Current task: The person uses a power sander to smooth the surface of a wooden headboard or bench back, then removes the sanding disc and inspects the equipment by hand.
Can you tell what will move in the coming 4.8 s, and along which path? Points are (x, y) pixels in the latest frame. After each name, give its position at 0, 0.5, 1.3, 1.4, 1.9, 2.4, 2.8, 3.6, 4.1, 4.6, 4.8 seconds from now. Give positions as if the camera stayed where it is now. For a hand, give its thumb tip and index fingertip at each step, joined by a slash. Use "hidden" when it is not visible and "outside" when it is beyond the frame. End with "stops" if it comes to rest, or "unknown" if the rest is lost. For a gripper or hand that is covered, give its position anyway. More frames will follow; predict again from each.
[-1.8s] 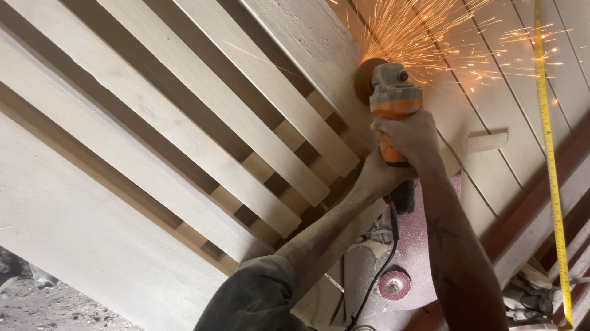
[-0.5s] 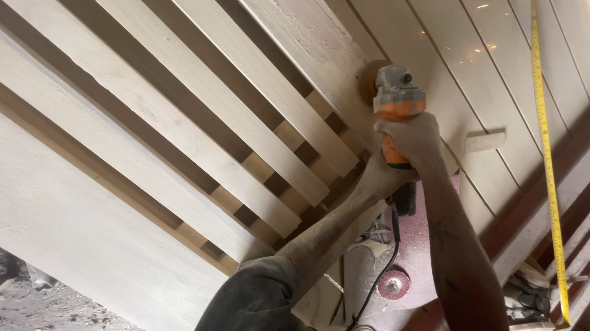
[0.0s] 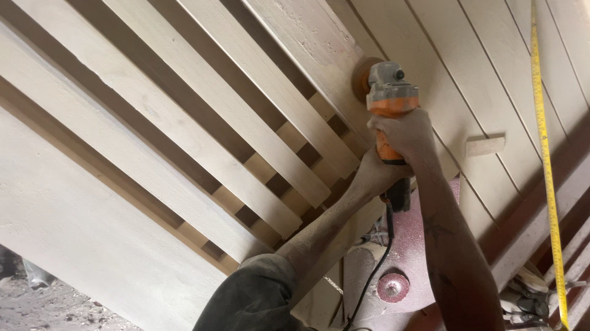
orange and grey corded angle grinder: (392, 115) (392, 114) (394, 118) (391, 116) (392, 115) (404, 130) (401, 111) (393, 108) (380, 75) (395, 110) (397, 108)
left hand: (415, 171)/(403, 155) (417, 170)/(404, 153) (419, 172)/(405, 153) (417, 172)/(404, 154) (419, 171)/(405, 154) (428, 185)/(413, 162) (419, 169)/(406, 152) (414, 165)/(404, 151) (397, 137)/(389, 130) (410, 169)/(403, 155) (413, 165)/(405, 151)
right hand: (373, 125)/(384, 118) (373, 125)/(386, 116) (373, 127)/(387, 120) (371, 127)/(387, 119) (373, 126)/(389, 114) (385, 138)/(397, 131) (380, 121)/(394, 115) (373, 119)/(390, 116) (360, 87)/(374, 83) (376, 121)/(391, 115) (377, 114)/(393, 110)

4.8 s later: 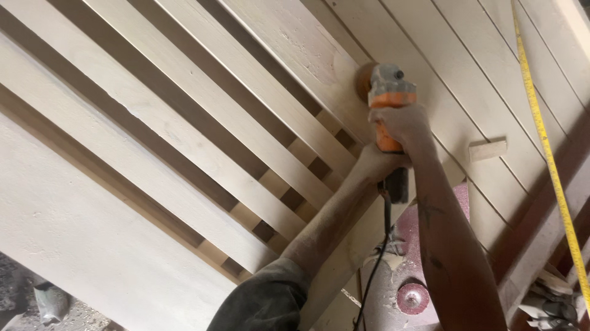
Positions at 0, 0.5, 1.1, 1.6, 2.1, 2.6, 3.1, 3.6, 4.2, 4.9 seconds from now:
orange and grey corded angle grinder: (391, 109) (382, 101) (386, 110) (364, 113) (377, 133) (341, 105) (385, 161) (348, 138) (410, 197) (440, 199)
left hand: (414, 163)/(405, 150) (408, 153)/(399, 143) (407, 163)/(397, 155) (394, 164)/(383, 154) (402, 179)/(390, 163) (367, 156)/(359, 148) (408, 204)/(394, 188) (370, 178)/(367, 169) (431, 241)/(422, 230) (456, 249)/(443, 233)
right hand: (372, 117)/(387, 111) (366, 113)/(378, 107) (370, 120)/(383, 115) (350, 124)/(363, 119) (361, 142)/(371, 134) (325, 116)/(334, 110) (369, 165)/(381, 160) (336, 146)/(347, 141) (395, 204)/(407, 203) (426, 204)/(436, 204)

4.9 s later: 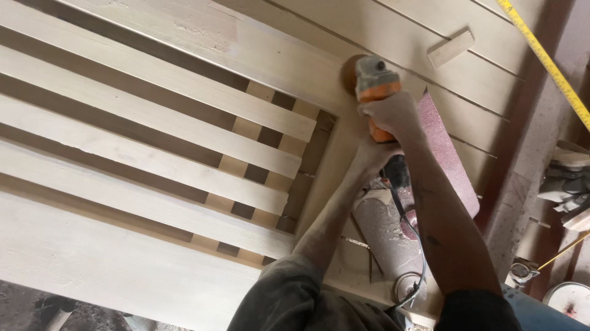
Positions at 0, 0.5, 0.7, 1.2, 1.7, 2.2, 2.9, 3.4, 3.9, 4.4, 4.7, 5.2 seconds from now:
orange and grey corded angle grinder: (380, 101) (388, 107) (385, 105) (359, 138) (311, 176) (265, 236) (186, 315) (110, 284) (77, 233) (114, 106) (114, 2) outside
left hand: (409, 149)/(399, 138) (415, 154)/(396, 128) (417, 151)/(402, 127) (395, 178)/(382, 168) (356, 208)/(336, 190) (310, 282)/(286, 247) outside outside outside outside outside/(61, 147) (79, 17)/(104, 24)
right hand: (361, 112)/(378, 109) (371, 116)/(384, 111) (368, 118)/(384, 116) (342, 151)/(354, 144) (295, 190)/(310, 174) (250, 254)/(251, 237) (171, 324)/(167, 305) (93, 285)/(98, 260) (55, 226)/(71, 202) (102, 98)/(121, 82) outside outside

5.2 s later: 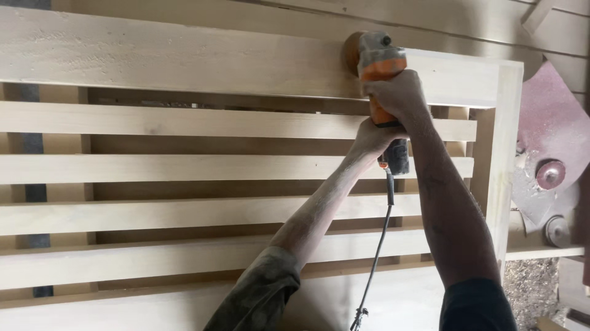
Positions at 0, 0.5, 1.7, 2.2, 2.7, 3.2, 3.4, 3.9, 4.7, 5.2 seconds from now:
orange and grey corded angle grinder: (383, 85) (401, 83) (389, 79) (383, 73) (442, 85) (353, 70) (324, 68) (430, 89) (410, 85) (468, 100)
left hand: (414, 135)/(402, 127) (424, 132)/(416, 130) (408, 130)/(399, 129) (411, 236)/(401, 233) (401, 208)/(390, 202) (390, 121)/(376, 113) (367, 108)/(354, 105) (450, 139)/(439, 139) (441, 129)/(428, 128) (472, 152)/(460, 152)
right hand: (368, 91)/(380, 84) (383, 90)/(395, 84) (371, 84)/(385, 78) (364, 84)/(376, 77) (424, 86)/(436, 82) (333, 79)/(349, 72) (311, 80)/(325, 73) (408, 93)/(423, 91) (391, 92)/(408, 86) (445, 101)/(451, 98)

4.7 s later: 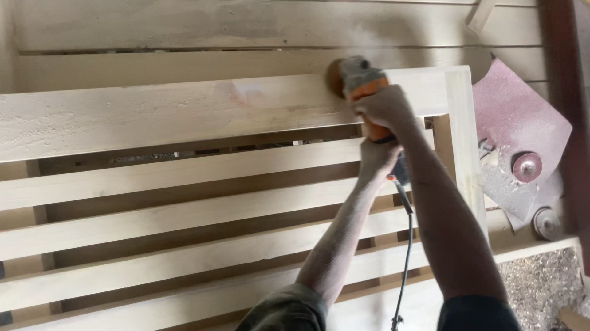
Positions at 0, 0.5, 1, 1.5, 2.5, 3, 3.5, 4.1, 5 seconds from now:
orange and grey corded angle grinder: (372, 102) (430, 107) (293, 107) (383, 102) (328, 68) (307, 104) (361, 103) (377, 113) (316, 115)
left hand: (408, 139)/(397, 139) (443, 156)/(433, 157) (335, 141)/(328, 142) (333, 128)/(325, 129) (356, 112)/(345, 112) (336, 128)/(327, 130) (385, 134)/(379, 138) (395, 149)/(386, 154) (349, 145)/(338, 143)
right hand: (354, 112)/(370, 102) (409, 111)/(414, 106) (283, 121)/(296, 111) (368, 102)/(374, 98) (309, 73)/(317, 63) (291, 109)/(288, 101) (343, 100)/(357, 86) (366, 118)/(374, 111) (301, 122)/(307, 113)

